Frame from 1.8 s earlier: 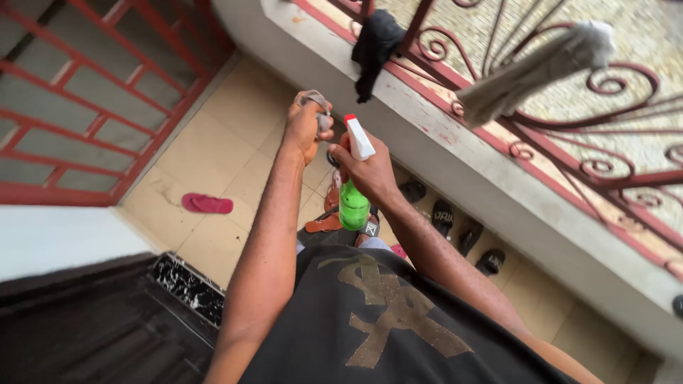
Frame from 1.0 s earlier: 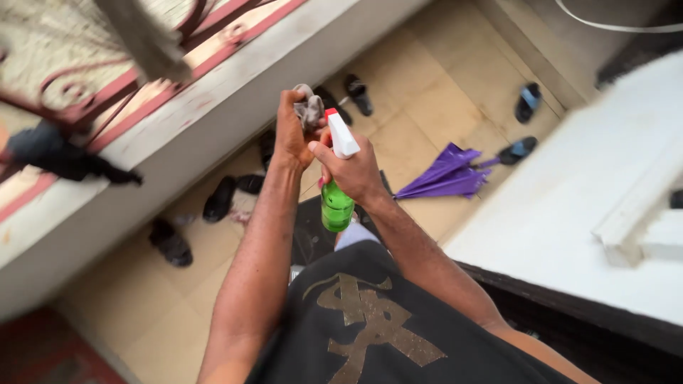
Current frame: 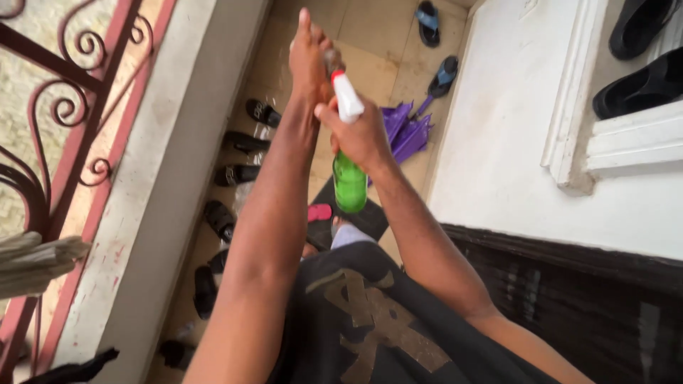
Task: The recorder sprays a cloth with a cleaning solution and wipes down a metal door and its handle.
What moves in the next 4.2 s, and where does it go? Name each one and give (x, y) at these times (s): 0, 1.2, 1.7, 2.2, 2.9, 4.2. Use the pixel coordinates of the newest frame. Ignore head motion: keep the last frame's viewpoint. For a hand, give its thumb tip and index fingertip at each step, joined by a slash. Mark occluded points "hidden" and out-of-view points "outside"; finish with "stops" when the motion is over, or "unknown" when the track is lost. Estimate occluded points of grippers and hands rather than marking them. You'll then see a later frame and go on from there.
green spray bottle with white nozzle: (349, 160) (393, 89) (388, 90) (386, 93) (384, 90) (381, 97)
small grey cloth: (331, 60) outside outside outside outside outside
left hand: (301, 10)/(313, 45) outside outside outside outside outside
right hand: (319, 109)/(329, 115) (364, 34)/(371, 52) (366, 38)/(370, 50) (361, 43)/(366, 56) (364, 43)/(368, 57) (356, 51)/(366, 66)

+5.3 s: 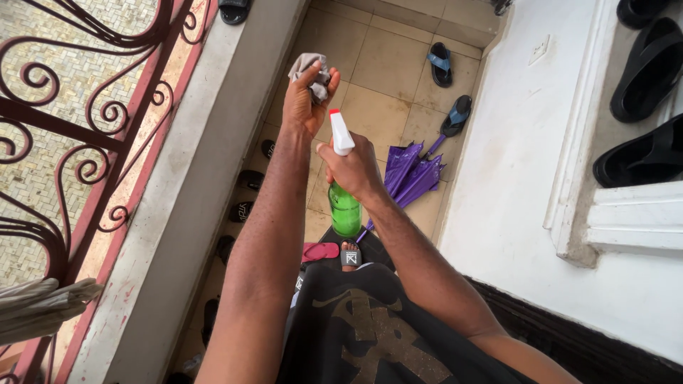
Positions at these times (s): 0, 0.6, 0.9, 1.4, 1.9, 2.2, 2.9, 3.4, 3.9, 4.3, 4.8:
green spray bottle with white nozzle: (344, 188) (341, 191) (342, 192) (340, 195) (340, 197) (339, 196) (340, 198) (340, 203) (347, 204) stops
small grey cloth: (312, 76) (325, 99) (323, 103) (308, 96) (308, 95) (313, 96) (315, 97) (316, 97) (316, 104) (323, 108) (317, 108)
left hand: (317, 64)/(316, 60) (310, 58)/(317, 86) (310, 62)/(317, 86) (283, 62)/(306, 90) (288, 67)/(308, 82) (298, 71)/(323, 75) (303, 73)/(314, 81) (306, 78)/(315, 80) (303, 79)/(317, 87) (320, 80)/(321, 89) (307, 78)/(318, 88)
right hand: (318, 147)/(328, 158) (313, 149)/(320, 157) (313, 150)/(323, 157) (308, 155)/(319, 159) (306, 156)/(313, 160) (312, 153)/(320, 163) (313, 157)/(322, 168) (314, 157)/(316, 163) (318, 159)/(322, 162) (322, 153)/(329, 159) (324, 154)/(333, 158)

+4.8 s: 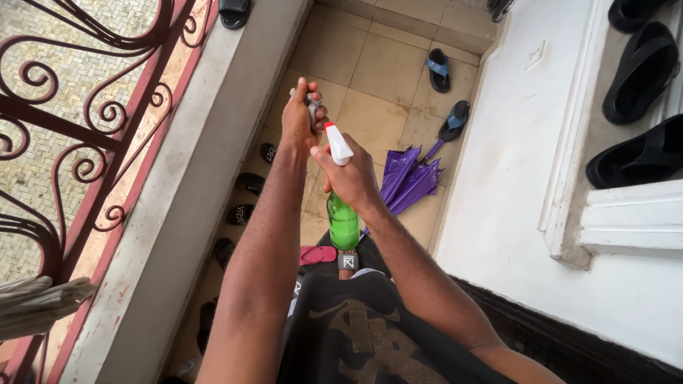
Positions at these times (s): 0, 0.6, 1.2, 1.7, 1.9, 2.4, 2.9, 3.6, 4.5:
green spray bottle with white nozzle: (341, 199) (348, 206) (352, 205) (355, 205) (356, 205) (358, 208) (364, 205) (384, 167) (380, 210)
small grey cloth: (311, 108) (312, 116) (316, 110) (319, 110) (320, 109) (314, 108) (322, 109) (331, 114) (343, 117)
left hand: (300, 78)/(312, 88) (288, 87)/(306, 100) (295, 82)/(309, 92) (298, 82)/(312, 91) (299, 81)/(313, 91) (292, 81)/(307, 89) (299, 82)/(314, 90) (313, 87)/(326, 98) (330, 91)/(338, 102)
right hand: (314, 152)/(323, 155) (315, 160)/(327, 166) (321, 160)/(332, 165) (323, 160)/(336, 164) (324, 161)/(337, 168) (323, 165)/(335, 174) (333, 160)/(342, 169) (367, 124)/(417, 59) (348, 163)/(355, 162)

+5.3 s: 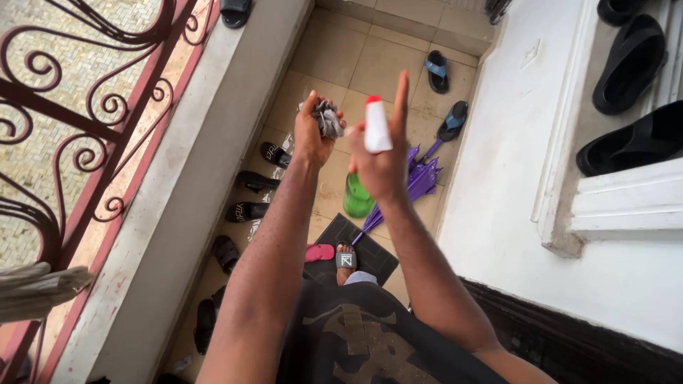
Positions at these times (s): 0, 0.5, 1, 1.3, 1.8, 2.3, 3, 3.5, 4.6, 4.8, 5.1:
green spray bottle with white nozzle: (364, 175) (376, 177) (370, 196) (373, 197) (365, 183) (345, 190) (346, 192) (340, 196) stops
small grey cloth: (328, 121) (318, 115) (311, 115) (311, 113) (310, 116) (305, 105) (309, 105) (309, 103) (310, 113) stops
left hand: (312, 92)/(322, 101) (301, 88)/(310, 97) (292, 88)/(301, 97) (292, 85)/(301, 96) (290, 80)/(304, 96) (284, 74)/(297, 86) (286, 70)/(302, 84) (293, 77)/(307, 77) (300, 94)/(305, 88) (300, 96)/(305, 89) (299, 100)/(302, 98)
right hand: (353, 136)/(405, 82) (361, 129)/(382, 87) (354, 153)/(353, 143) (355, 152)/(353, 153) (357, 142)/(352, 137) (323, 149)/(325, 157) (312, 151)/(323, 163) (312, 154)/(316, 162) (309, 159)/(317, 171) (310, 159)/(318, 172) (311, 159)/(317, 164)

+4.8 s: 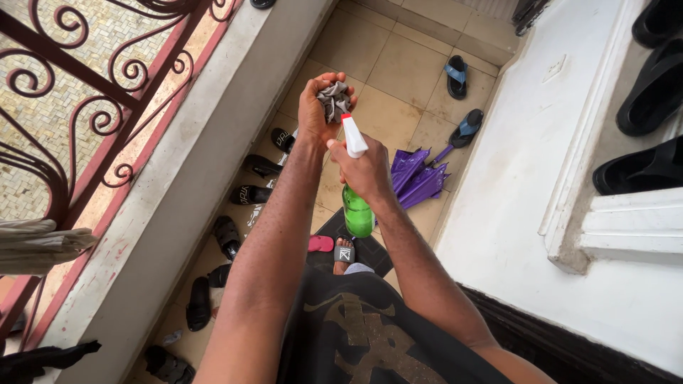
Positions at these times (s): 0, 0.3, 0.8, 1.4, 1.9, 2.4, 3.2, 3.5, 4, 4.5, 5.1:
green spray bottle with white nozzle: (356, 189) (356, 187) (360, 193) (362, 193) (329, 188) (184, 159) (108, 154) (130, 157) stops
small grey cloth: (334, 100) (332, 103) (335, 105) (334, 104) (291, 124) (173, 181) (115, 199) (110, 193) (116, 186) hidden hidden
left hand: (326, 81)/(332, 75) (324, 85)/(328, 84) (315, 70)/(327, 90) (314, 73)/(331, 84) (269, 98)/(285, 107) (142, 168)/(157, 170) (88, 193)/(102, 192) (84, 184)/(98, 184) (89, 177)/(101, 177) (230, 133)/(233, 116) (276, 108)/(305, 121)
right hand: (331, 144)/(337, 158) (332, 145)/(337, 151) (330, 150)/(339, 161) (338, 153)/(344, 163) (293, 154)/(296, 136) (145, 145)/(149, 134) (74, 152)/(85, 131) (105, 156)/(113, 152) (120, 163)/(139, 140) (228, 121)/(219, 116) (299, 113)/(295, 124)

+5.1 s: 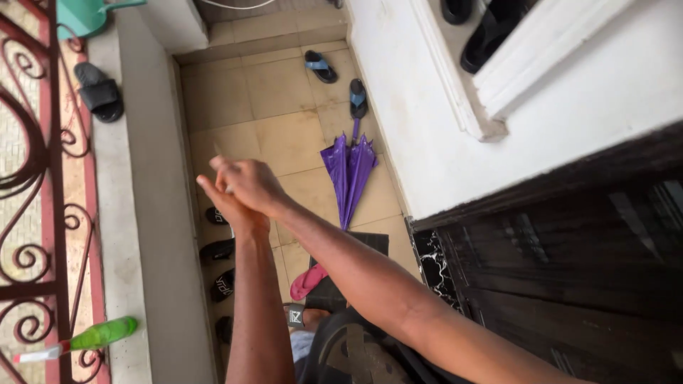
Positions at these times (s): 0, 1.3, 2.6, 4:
small grey cloth: hidden (609, 324) outside outside
left hand: (198, 184)/(230, 177) (621, 331)/(630, 309) outside outside
right hand: (221, 171)/(224, 183) (601, 330)/(615, 324) outside outside

